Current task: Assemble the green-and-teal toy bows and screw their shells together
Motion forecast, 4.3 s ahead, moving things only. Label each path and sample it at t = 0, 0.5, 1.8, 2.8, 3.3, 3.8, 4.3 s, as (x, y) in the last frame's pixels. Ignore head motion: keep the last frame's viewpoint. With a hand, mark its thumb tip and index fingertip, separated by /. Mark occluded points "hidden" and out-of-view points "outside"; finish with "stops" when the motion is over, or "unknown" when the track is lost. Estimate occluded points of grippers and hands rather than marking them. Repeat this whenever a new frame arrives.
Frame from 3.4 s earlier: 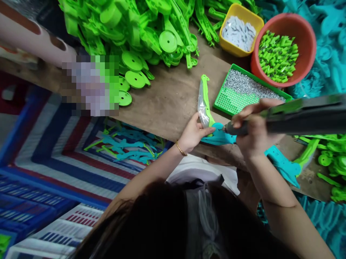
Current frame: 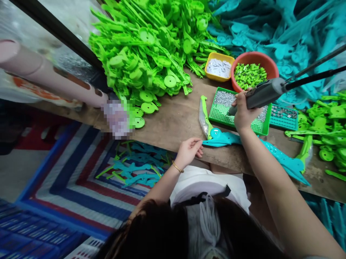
grey electric screwdriver: (261, 95) (288, 106) (272, 94) (304, 110) (282, 127) (278, 113) (275, 101)
left hand: (205, 141)/(202, 142) (204, 140)/(202, 141) (201, 143)/(198, 138) (231, 147)/(224, 134) (230, 146)/(225, 134) (229, 145)/(225, 136) (227, 147)/(224, 136)
right hand: (240, 93)/(242, 96) (255, 104)/(262, 98) (249, 92)/(249, 92) (268, 108)/(271, 101) (248, 130)/(258, 118) unknown

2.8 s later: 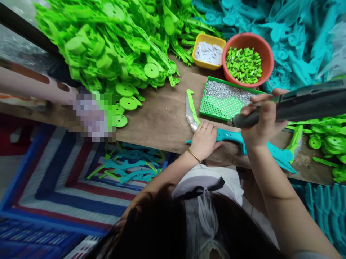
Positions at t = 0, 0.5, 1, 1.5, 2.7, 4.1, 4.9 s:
grey electric screwdriver: (300, 106) (275, 124) (272, 108) (269, 95) (264, 123) (265, 98) (292, 111)
green-and-teal toy bow: (244, 142) (244, 142) (244, 142) (238, 141) (231, 136) (236, 138) (234, 135)
left hand: (223, 143)/(216, 130) (223, 142)/(217, 130) (221, 141)/(217, 131) (219, 143)/(216, 132) (218, 137)/(214, 133) (238, 156)/(233, 129) (235, 149)/(227, 125)
right hand: (261, 104)/(265, 95) (239, 128)/(251, 115) unknown

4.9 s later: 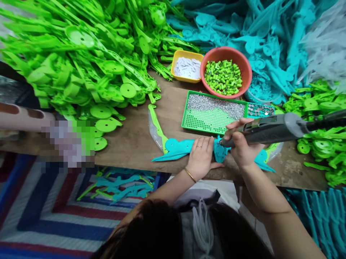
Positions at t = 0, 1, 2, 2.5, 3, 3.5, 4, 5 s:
grey electric screwdriver: (266, 131) (272, 130) (263, 112) (273, 118) (286, 175) (299, 147) (269, 115) (277, 147)
green-and-teal toy bow: (220, 149) (220, 149) (220, 149) (220, 149) (220, 149) (220, 149) (208, 150) (208, 149)
left hand: (223, 162)/(213, 137) (225, 162)/(214, 139) (226, 165)/(214, 139) (226, 165)/(215, 138) (225, 163)/(215, 138) (219, 168)/(210, 140) (223, 153)/(214, 143) (223, 151)/(218, 142)
right hand: (234, 135)/(243, 120) (237, 136)/(243, 121) (239, 111)/(247, 102) (246, 118)/(252, 106) (251, 172)/(263, 155) (262, 147)/(269, 129) (242, 114)/(247, 108) (242, 148)/(249, 134)

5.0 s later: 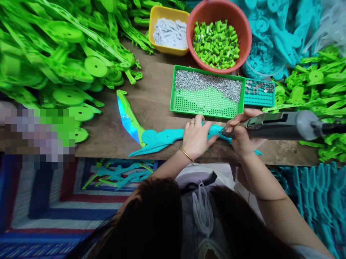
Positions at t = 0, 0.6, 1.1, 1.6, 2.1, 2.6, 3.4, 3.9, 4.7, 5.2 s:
grey electric screwdriver: (276, 127) (273, 95) (316, 117) (282, 133) (279, 95) (320, 108) (279, 132) (287, 84) (318, 142) (324, 127)
green-and-teal toy bow: (201, 134) (201, 134) (201, 134) (201, 134) (201, 134) (193, 133) stops
left hand: (217, 135)/(212, 126) (217, 136)/(211, 126) (217, 135)/(210, 124) (217, 135)/(211, 124) (217, 136)/(210, 125) (209, 134)/(203, 121) (229, 147)/(221, 125) (230, 148)/(220, 125) (238, 153)/(234, 131) (238, 153)/(235, 132)
right hand: (236, 130)/(245, 114) (242, 96)/(249, 89) (270, 119)/(281, 101) (239, 135)/(251, 118) (248, 93)/(254, 86) (280, 108)/(287, 93) (244, 134)/(253, 113) (253, 87)/(262, 74) (279, 140)/(292, 125) (285, 124)/(299, 106)

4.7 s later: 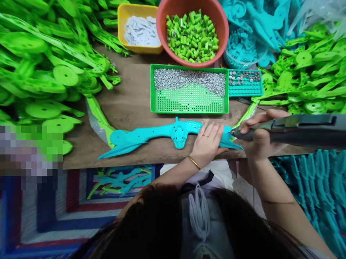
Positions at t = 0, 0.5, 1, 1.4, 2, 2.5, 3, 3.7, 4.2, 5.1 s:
grey electric screwdriver: (297, 130) (300, 113) (271, 78) (313, 91) (311, 170) (329, 139) (269, 74) (269, 76) (315, 145) (277, 74)
left hand: (229, 148)/(222, 126) (229, 148)/(223, 127) (228, 149)/(223, 127) (228, 148)/(222, 127) (228, 145)/(223, 126) (228, 148)/(224, 133) (232, 144)/(229, 152) (243, 147)/(238, 156) (250, 143)/(246, 154) (241, 153)/(236, 163)
right hand: (258, 133)/(272, 114) (260, 114)/(273, 92) (237, 85)/(251, 67) (272, 92)/(287, 74) (264, 164)/(285, 146) (290, 140)/(292, 116) (237, 79)/(242, 70) (242, 79)/(246, 73) (279, 148)/(289, 127) (242, 80)/(248, 66)

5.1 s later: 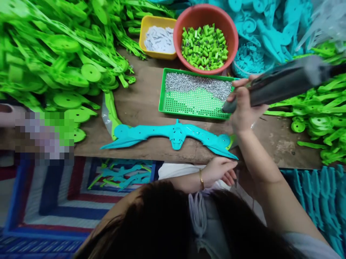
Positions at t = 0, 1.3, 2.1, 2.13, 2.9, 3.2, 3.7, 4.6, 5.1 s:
grey electric screwdriver: (278, 86) (324, 125) (265, 75) (263, 74) (343, 99) outside (332, 122) (320, 100) (306, 73)
green-and-teal toy bow: (177, 135) (182, 134) (177, 132) (177, 132) (173, 140) (175, 142) (177, 143) (179, 150) (177, 178)
left hand: (242, 159)/(235, 169) (231, 156)/(233, 139) (232, 153)/(235, 139) (232, 153)/(235, 140) (225, 164)/(229, 150) (222, 170)/(226, 154) (222, 170)/(226, 153) (218, 167)/(223, 150) (232, 185)/(244, 162)
right hand: (245, 89)/(252, 77) (276, 124)/(287, 114) (232, 81)/(241, 74) (231, 81)/(239, 75) (317, 93)/(333, 80) (310, 110)/(319, 106) (290, 112)/(293, 111) (274, 95)/(273, 91) (260, 203)/(259, 178)

